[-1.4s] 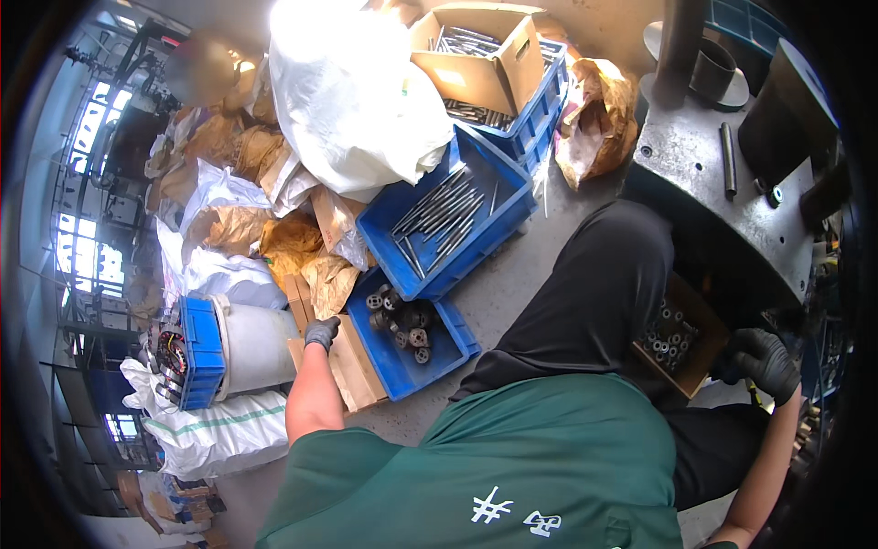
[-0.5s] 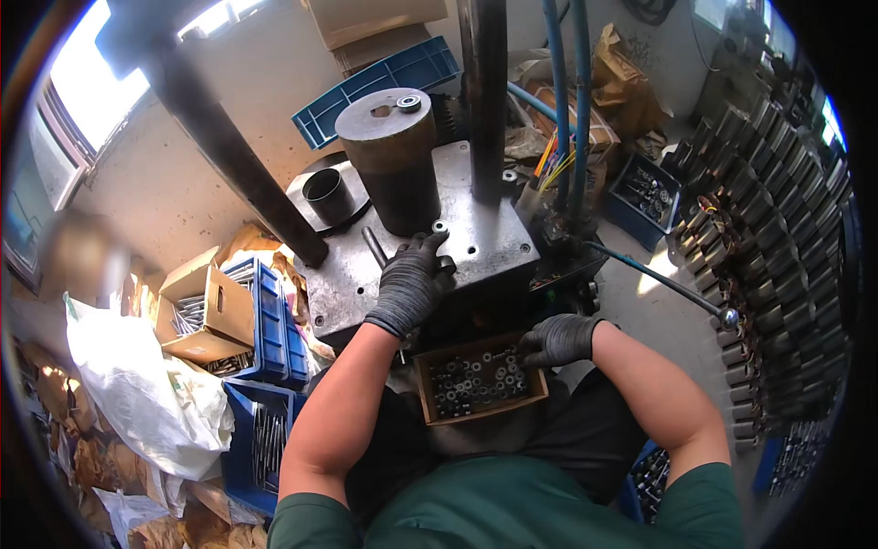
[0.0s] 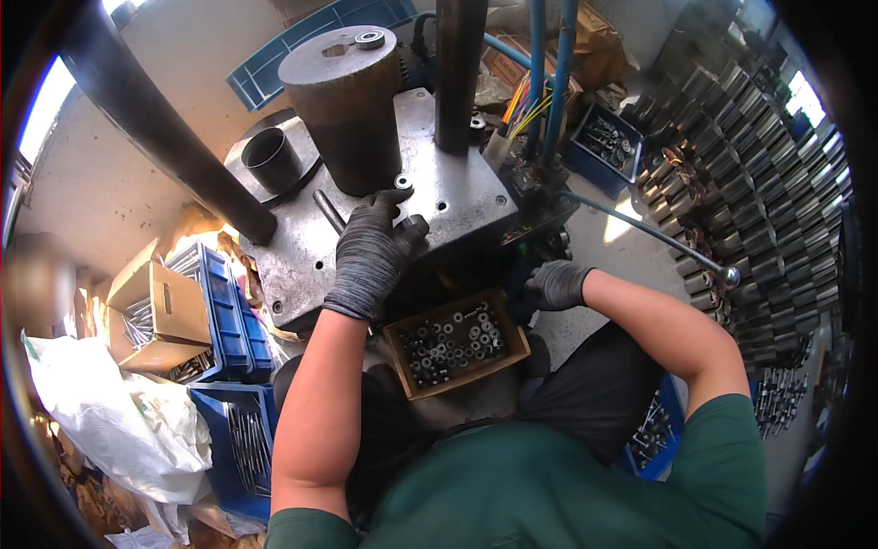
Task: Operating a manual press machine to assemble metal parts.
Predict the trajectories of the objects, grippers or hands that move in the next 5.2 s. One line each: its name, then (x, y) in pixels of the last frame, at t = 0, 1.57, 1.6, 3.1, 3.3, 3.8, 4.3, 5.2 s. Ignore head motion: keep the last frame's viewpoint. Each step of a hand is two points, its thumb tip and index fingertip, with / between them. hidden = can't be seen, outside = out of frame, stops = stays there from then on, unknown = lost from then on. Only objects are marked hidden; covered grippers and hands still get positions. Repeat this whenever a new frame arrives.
short cylindrical metal rotor: (413, 228) (437, 238) (440, 237) (452, 233) (451, 239) (460, 242) (469, 245) hidden
dark blue cloth: hidden (558, 205) (552, 210) (482, 232) (479, 239) (474, 225) (487, 221) (465, 226)
left hand: (414, 228)/(398, 201) (443, 241)/(413, 180) (447, 242)/(417, 183) (460, 246)/(420, 188) (469, 246)/(445, 194) (476, 245)/(456, 213) (473, 262)/(459, 236) (452, 254)/(475, 255)
right hand: (537, 303)/(534, 291) (585, 180)/(569, 168) (576, 187)/(558, 172) (492, 213)/(470, 211) (506, 213)/(479, 205) (469, 230)/(455, 217) (493, 223)/(471, 224) (476, 231)/(463, 219)

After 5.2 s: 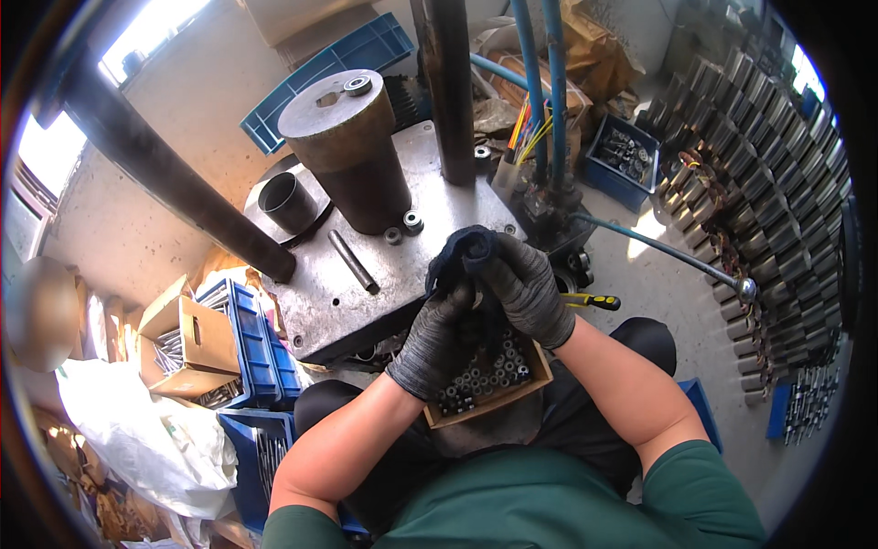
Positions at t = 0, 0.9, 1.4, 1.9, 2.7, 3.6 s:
short cylindrical metal rotor: hidden (475, 291) (472, 282) hidden hidden (403, 250)
dark blue cloth: (466, 261) (481, 263) (489, 252) (466, 267) (476, 300) hidden
left hand: (458, 288)/(485, 286) (479, 307)/(462, 269) (478, 298)/(468, 275) (479, 301)/(475, 272) (482, 314)/(493, 297) (413, 259)/(406, 242)
right hand: (476, 265)/(465, 254) (495, 262)/(474, 261) (507, 249)/(493, 235) (473, 280)/(461, 265) (482, 310)/(479, 268) (512, 282)/(517, 257)

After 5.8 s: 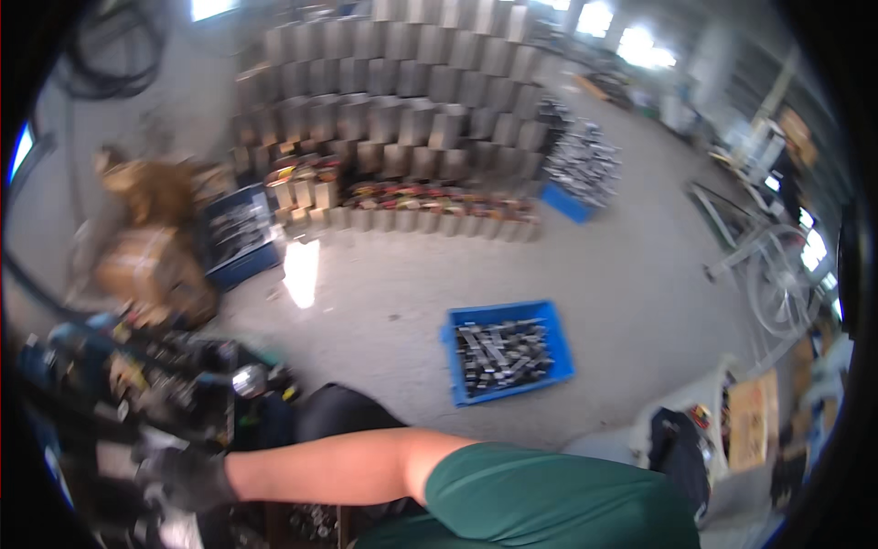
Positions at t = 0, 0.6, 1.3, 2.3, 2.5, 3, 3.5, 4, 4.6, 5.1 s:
right hand: (167, 496)/(142, 477) (206, 527)/(170, 494) (220, 531)/(196, 516) (192, 503)/(176, 510) (200, 514)/(191, 517) (253, 527)/(236, 525) (281, 504)/(279, 498) (208, 508)/(196, 507) (168, 498)/(154, 489) (142, 465)/(135, 453)

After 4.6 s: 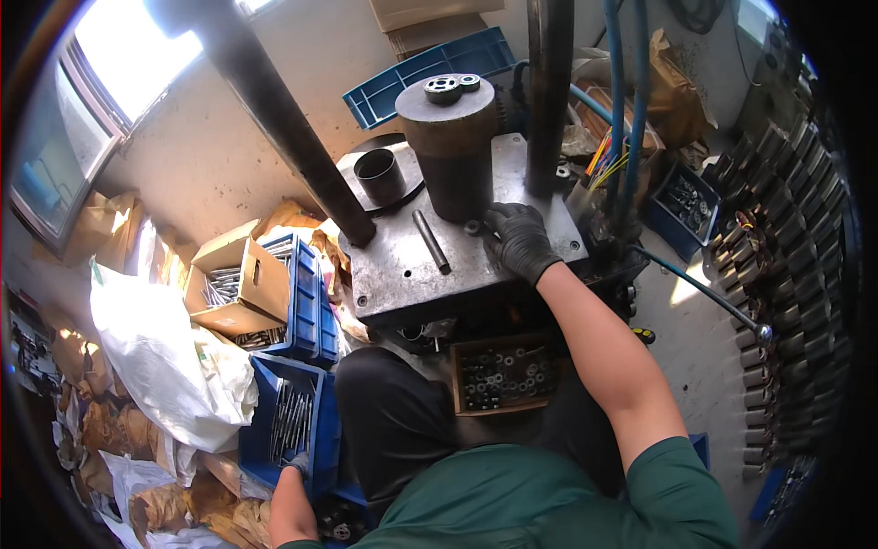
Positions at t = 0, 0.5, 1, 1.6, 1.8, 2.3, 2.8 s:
slender steel shaft: hidden (251, 353) (523, 275) (531, 292) (529, 286) (498, 311) (467, 305)
small metal washer: hidden hidden (544, 233) (539, 259) (526, 270) (492, 299) (457, 292)
left hand: (320, 458)/(320, 454) (263, 359)/(257, 343) (526, 318)/(523, 278) (528, 325)/(527, 310) (525, 324)/(525, 311) (515, 325)/(514, 310) (481, 311)/(484, 312)
right hand: (490, 235)/(489, 217) (527, 204)/(527, 193) (552, 236)/(549, 222) (543, 245)/(532, 248) (532, 250)/(522, 260) (508, 279)/(499, 280) (534, 267)/(526, 262)

